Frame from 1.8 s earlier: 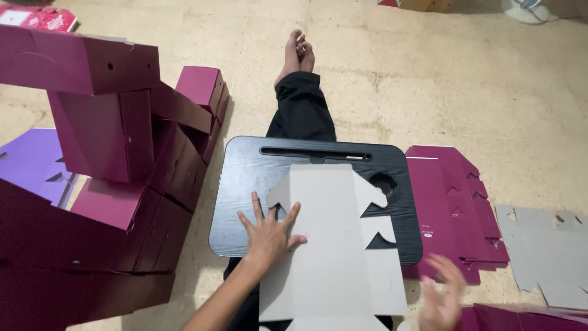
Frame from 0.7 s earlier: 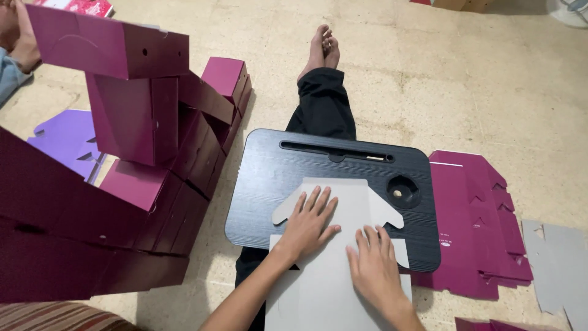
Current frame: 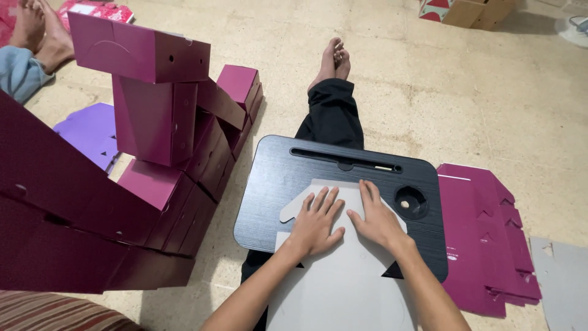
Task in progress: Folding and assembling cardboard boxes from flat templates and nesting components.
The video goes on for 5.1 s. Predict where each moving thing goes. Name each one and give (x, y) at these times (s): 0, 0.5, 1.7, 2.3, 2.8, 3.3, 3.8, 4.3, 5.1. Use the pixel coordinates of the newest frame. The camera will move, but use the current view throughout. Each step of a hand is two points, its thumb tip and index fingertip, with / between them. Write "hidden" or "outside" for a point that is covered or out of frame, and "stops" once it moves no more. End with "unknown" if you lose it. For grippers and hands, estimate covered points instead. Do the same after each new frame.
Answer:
left hand: (344, 227)/(341, 201) (344, 221)/(342, 198) (347, 218)/(345, 191) (350, 206)/(342, 188) (347, 210)/(329, 186) (337, 218)/(326, 187) (342, 215)/(326, 188) (344, 212)/(351, 181) (342, 213)/(319, 185)
right hand: (350, 211)/(361, 183) (349, 211)/(358, 189) (361, 205)/(357, 191) (365, 205)/(366, 191) (366, 204)/(369, 192) (334, 200)/(336, 188) (361, 206)/(360, 190) (364, 207)/(361, 189) (369, 208)/(363, 194)

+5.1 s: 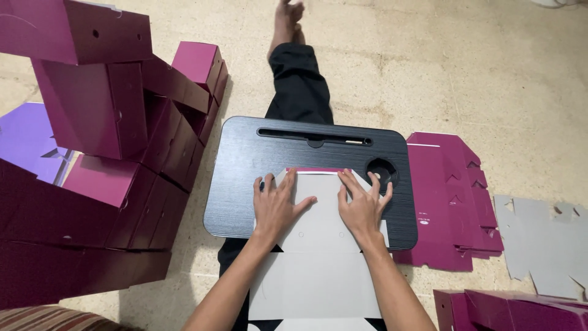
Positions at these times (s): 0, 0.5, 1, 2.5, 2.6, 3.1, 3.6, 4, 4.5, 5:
left hand: (317, 195)/(293, 168) (317, 196)/(292, 169) (318, 197)/(293, 172) (326, 214)/(336, 197) (328, 219)/(341, 202) (332, 223)/(352, 205) (331, 221)/(351, 204) (328, 198)/(337, 182) (329, 203)/(337, 186) (328, 201)/(342, 179)
right hand: (344, 188)/(338, 174) (345, 188)/(340, 175) (350, 186)/(345, 177) (371, 207)/(377, 193) (370, 207)/(376, 193) (371, 210)/(379, 194) (360, 217)/(368, 187) (339, 217)/(343, 192) (356, 172)/(358, 153) (350, 166)/(363, 146)

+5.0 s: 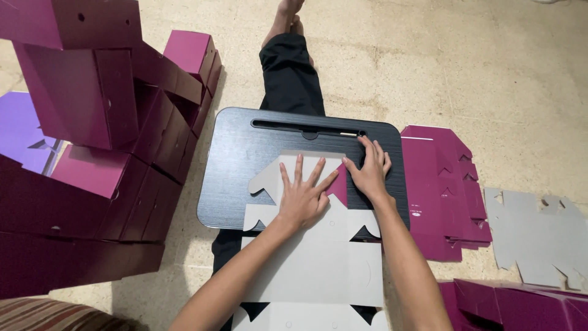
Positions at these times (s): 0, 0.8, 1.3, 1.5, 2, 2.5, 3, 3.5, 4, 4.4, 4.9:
right hand: (344, 160)/(358, 140) (344, 195)/(361, 156) (344, 204)/(357, 157) (344, 204)/(356, 157) (345, 158)/(366, 133) (342, 196)/(359, 160) (343, 205)/(360, 161) (316, 232)/(315, 218) (316, 198)/(318, 174) (306, 195)/(320, 167) (298, 187)/(317, 165)

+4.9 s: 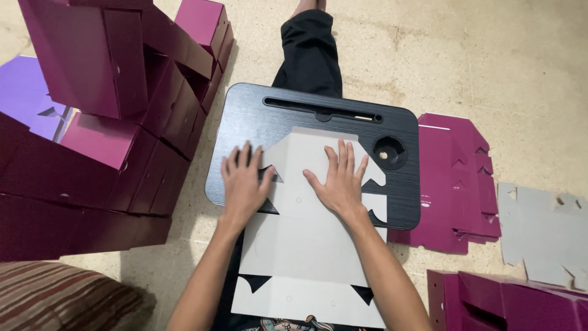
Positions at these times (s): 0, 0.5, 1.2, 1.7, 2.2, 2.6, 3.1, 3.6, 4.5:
left hand: (274, 168)/(265, 150) (285, 162)/(288, 149) (297, 158)/(305, 151) (293, 147)/(294, 138) (292, 159)/(290, 138) (289, 174)/(290, 140) (291, 174)/(293, 144) (292, 163)/(293, 141) (293, 164)/(294, 142)
right hand: (305, 170)/(326, 149) (316, 166)/(325, 146) (311, 168)/(326, 146) (310, 168)/(326, 146) (310, 168)/(326, 146) (310, 169)/(325, 145) (312, 170)/(311, 164) stops

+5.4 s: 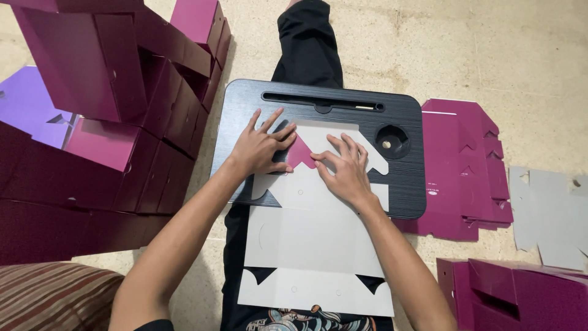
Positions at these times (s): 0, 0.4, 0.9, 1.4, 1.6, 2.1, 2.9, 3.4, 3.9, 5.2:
flat cardboard box template, grey inside and magenta outside: (318, 211) (317, 211) (317, 211) (319, 211) (320, 210) (330, 193) stops
left hand: (292, 170)/(294, 137) (293, 172)/(294, 138) (292, 170)/(294, 137) (319, 165)/(306, 133) (304, 163)/(297, 131) (284, 141)/(279, 113) (272, 155)/(292, 151) (346, 186)/(354, 166) (344, 188)/(350, 168) (344, 188)/(349, 168)
right hand: (316, 165)/(314, 160) (316, 165)/(314, 160) (318, 164)/(313, 159) (355, 152)/(362, 138) (361, 158)/(376, 148) (379, 140)/(398, 134) (384, 166)/(366, 163) (388, 171)/(362, 168) (334, 132)/(330, 112) (297, 134)/(322, 93)

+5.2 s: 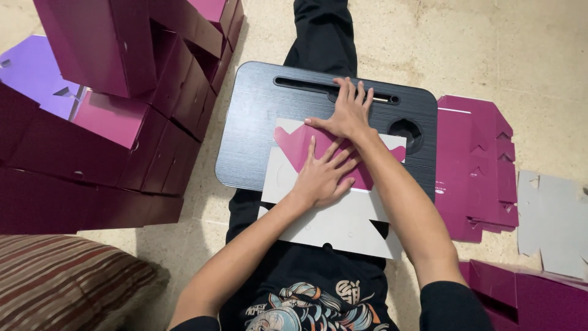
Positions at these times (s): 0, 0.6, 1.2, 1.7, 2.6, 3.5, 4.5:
right hand: (307, 121)/(335, 80) (346, 127)/(377, 89) (368, 131)/(390, 99) (383, 134)/(398, 103) (375, 224)/(380, 197) (374, 233)/(380, 207) (387, 183)/(399, 170)

